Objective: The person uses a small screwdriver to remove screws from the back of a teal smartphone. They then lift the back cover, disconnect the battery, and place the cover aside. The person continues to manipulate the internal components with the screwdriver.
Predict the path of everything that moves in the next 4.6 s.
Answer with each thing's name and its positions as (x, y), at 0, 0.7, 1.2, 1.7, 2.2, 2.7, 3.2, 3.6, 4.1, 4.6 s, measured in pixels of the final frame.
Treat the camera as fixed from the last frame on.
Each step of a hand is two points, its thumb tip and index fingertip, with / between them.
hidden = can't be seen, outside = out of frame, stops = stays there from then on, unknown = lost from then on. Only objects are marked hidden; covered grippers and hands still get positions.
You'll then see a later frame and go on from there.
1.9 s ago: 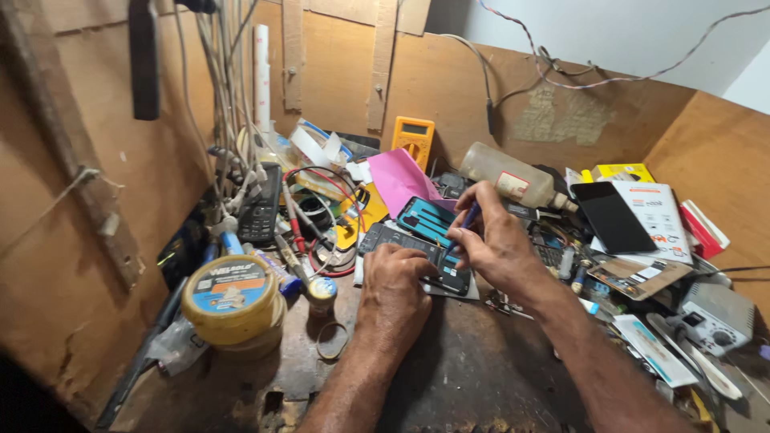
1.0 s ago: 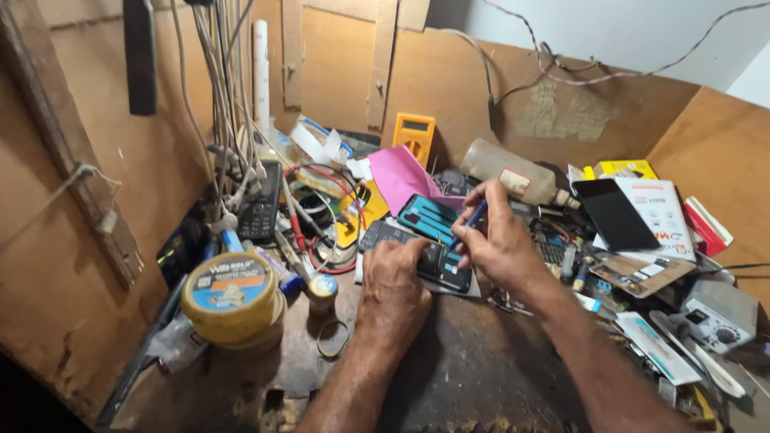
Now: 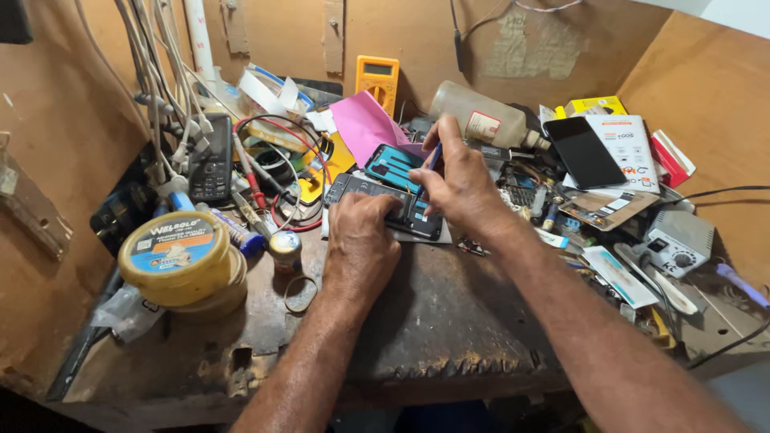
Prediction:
small blue screwdriver: (433, 164) (437, 168) (459, 231) (470, 221) (455, 242) (441, 246) (458, 236) (466, 231) (463, 215) (448, 210)
left hand: (380, 227)/(397, 205) (377, 226)/(396, 209) (378, 226)/(397, 208) (364, 224)/(380, 206) (381, 225)/(398, 212) (383, 224)/(397, 213) (384, 230)/(398, 218) (389, 235)/(408, 195) (389, 235)/(411, 198) (395, 236)/(414, 202)
right hand: (414, 174)/(431, 150) (420, 173)/(437, 146) (444, 238)/(449, 233) (454, 220)/(464, 219) (438, 248)/(447, 239) (428, 250)/(441, 243) (449, 237)/(453, 232) (455, 231)/(464, 231) (457, 223)/(465, 220) (442, 219)/(452, 212)

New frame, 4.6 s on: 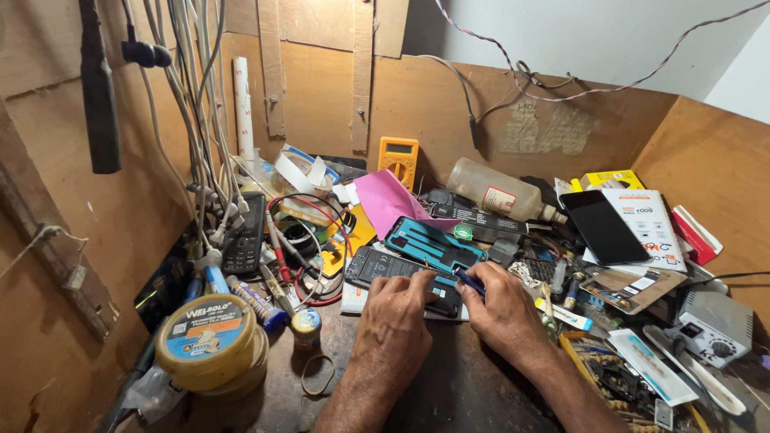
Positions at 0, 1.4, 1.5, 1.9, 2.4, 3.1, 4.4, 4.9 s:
small blue screwdriver: (467, 279) (544, 238) (552, 230) (492, 259) (495, 266) (493, 266) (482, 250) (483, 248)
left hand: (413, 307)/(433, 274) (413, 309)/(434, 278) (414, 309)/(435, 284) (420, 319)/(445, 297) stops
right hand: (461, 288)/(471, 281) (527, 241)/(519, 240) (533, 229)/(523, 233) (483, 255)/(490, 245) (495, 261)/(513, 238) (491, 261)/(508, 238) (462, 255)/(480, 238) (461, 250)/(488, 235)

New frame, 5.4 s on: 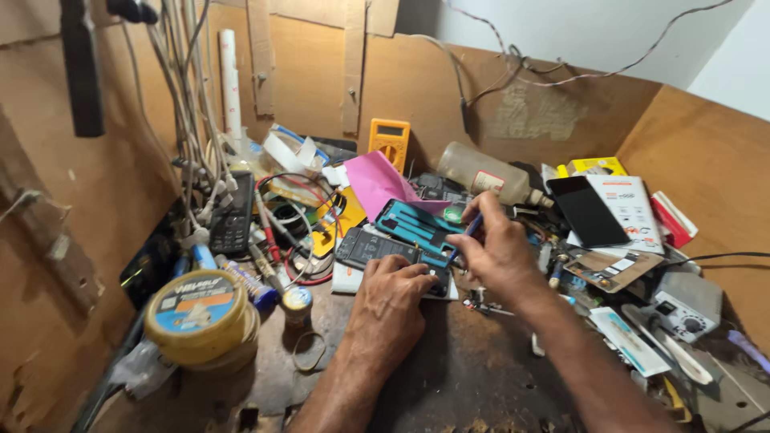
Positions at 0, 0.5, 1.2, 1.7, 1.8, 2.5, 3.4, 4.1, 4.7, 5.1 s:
small blue screwdriver: (469, 231) (478, 235) (460, 270) (457, 274) (458, 277) (477, 284) (500, 290) (481, 297) (476, 302) (489, 298)
left hand: (412, 301)/(434, 279) (410, 300)/(433, 281) (379, 279)/(388, 248) (388, 278)/(401, 250) (396, 284)/(408, 255) (438, 304)/(427, 285) (429, 308)/(420, 283) (428, 310)/(420, 274) stops
right hand: (454, 240)/(471, 223) (465, 225)/(482, 200) (433, 298)/(451, 255) (428, 310)/(444, 266) (432, 314)/(449, 268) (457, 297)/(471, 286) (482, 301)/(488, 290) (466, 310)/(473, 299) (468, 309)/(473, 294) (473, 311)/(479, 304)

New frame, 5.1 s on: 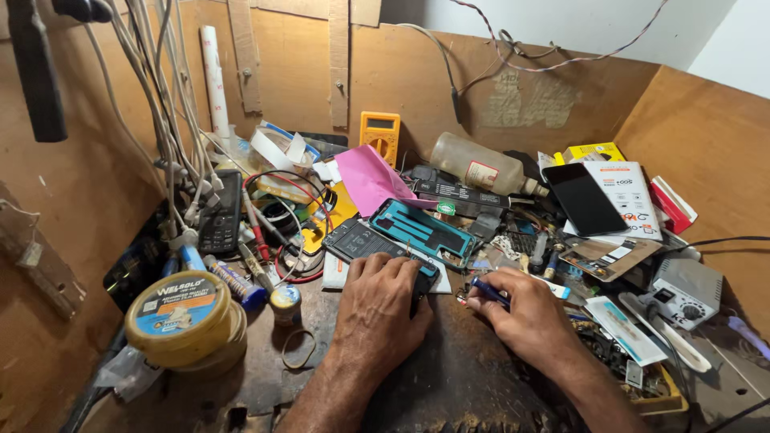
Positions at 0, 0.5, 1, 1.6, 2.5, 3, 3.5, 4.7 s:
small blue screwdriver: (486, 290) (484, 294) (483, 292) (493, 292) (486, 276) (462, 251) (458, 288) (446, 265)
left hand: (422, 304)/(414, 268) (424, 302)/(416, 265) (423, 301)/(414, 266) (425, 301)/(415, 269) (422, 301)/(417, 267) (423, 301)/(416, 261) (404, 278)/(400, 250) (387, 270)/(390, 273)
right hand: (469, 303)/(476, 296) (469, 304)/(477, 291) (464, 305)/(474, 292) (481, 302)/(487, 294) (472, 281)/(479, 276) (447, 258)/(452, 262) (442, 295)/(454, 289) (407, 303)/(440, 273)

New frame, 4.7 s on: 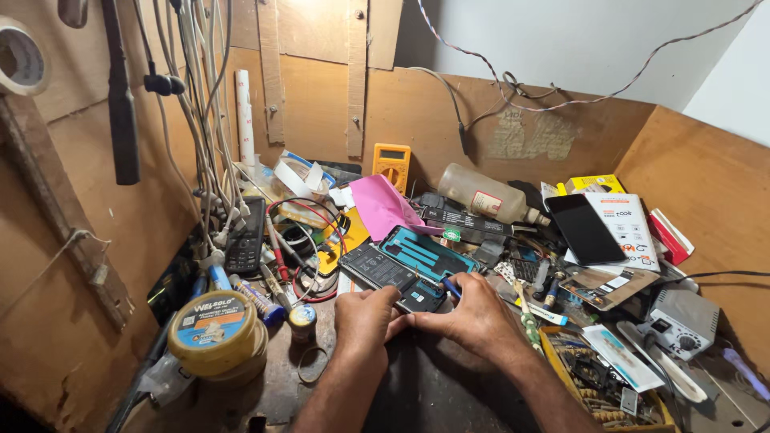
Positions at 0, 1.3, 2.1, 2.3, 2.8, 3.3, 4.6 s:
small blue screwdriver: (451, 289) (479, 251) (479, 256) (478, 255) (479, 271) (480, 278) (491, 275)
left hand: (395, 291)/(398, 295) (397, 291)/(391, 301) (406, 287)/(401, 286) (402, 289)/(396, 284) (398, 290)/(391, 281) (396, 290)/(393, 278) (392, 292)/(386, 283)
right hand: (413, 324)/(445, 296) (470, 261)/(482, 257) (464, 254)/(473, 249) (463, 253)/(473, 251) (463, 263)/(475, 260) (462, 265)/(476, 265) (471, 264)/(480, 267)

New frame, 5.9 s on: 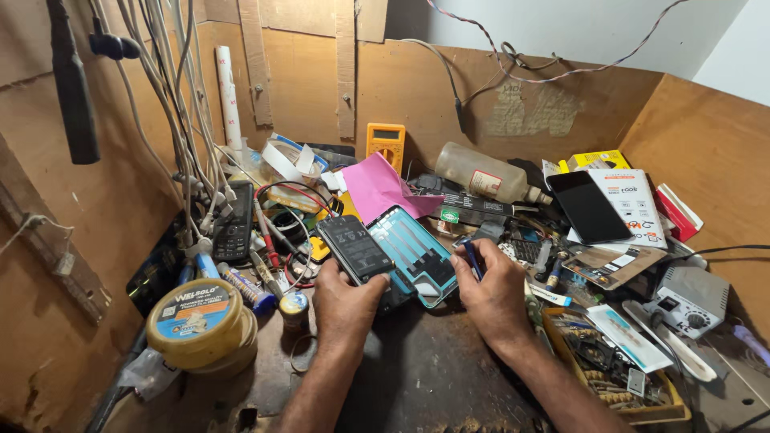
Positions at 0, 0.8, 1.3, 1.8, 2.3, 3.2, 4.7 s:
small blue screwdriver: (473, 259) (468, 261) (492, 278) (473, 298) (472, 295) (434, 272) (438, 277)
right hand: (453, 256)/(460, 250) (451, 262)/(461, 263) (479, 292)/(485, 288) (456, 308)/(468, 300) (462, 300)/(475, 301) (424, 276)/(432, 276) (423, 276)/(429, 278)

